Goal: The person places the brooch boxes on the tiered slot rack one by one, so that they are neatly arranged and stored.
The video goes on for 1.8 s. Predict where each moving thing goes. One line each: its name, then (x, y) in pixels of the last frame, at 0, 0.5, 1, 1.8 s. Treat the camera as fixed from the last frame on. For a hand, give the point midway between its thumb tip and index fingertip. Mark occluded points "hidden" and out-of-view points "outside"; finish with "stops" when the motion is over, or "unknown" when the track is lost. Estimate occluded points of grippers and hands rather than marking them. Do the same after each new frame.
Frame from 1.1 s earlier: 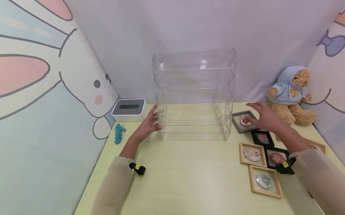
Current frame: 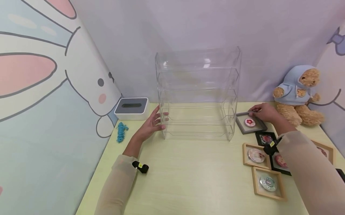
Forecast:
gray brooch box with red flower badge: (250, 122) (249, 120) (248, 119) (251, 106)
right hand: (254, 113) (257, 110) (257, 110) (263, 97)

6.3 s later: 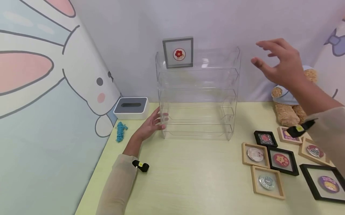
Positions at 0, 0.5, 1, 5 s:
right hand: (256, 49) (284, 86) (297, 122) unknown

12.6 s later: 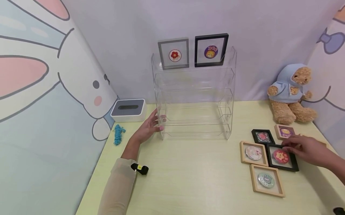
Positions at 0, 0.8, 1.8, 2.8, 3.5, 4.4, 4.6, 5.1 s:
black brooch box with red and yellow star badge: (281, 157) (282, 157) (279, 129) (227, 84) (190, 71) (177, 78) (175, 79) (174, 79)
right hand: (290, 150) (288, 149) (292, 121) (238, 73) (195, 60) (179, 69) stops

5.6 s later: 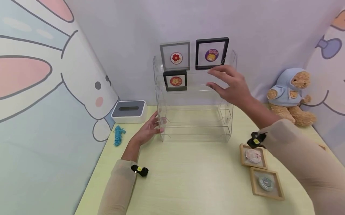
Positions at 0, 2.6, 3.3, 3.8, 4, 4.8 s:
wooden brooch box with red Christmas tree badge: (323, 148) hidden (312, 151) (315, 149) (315, 145) (276, 112)

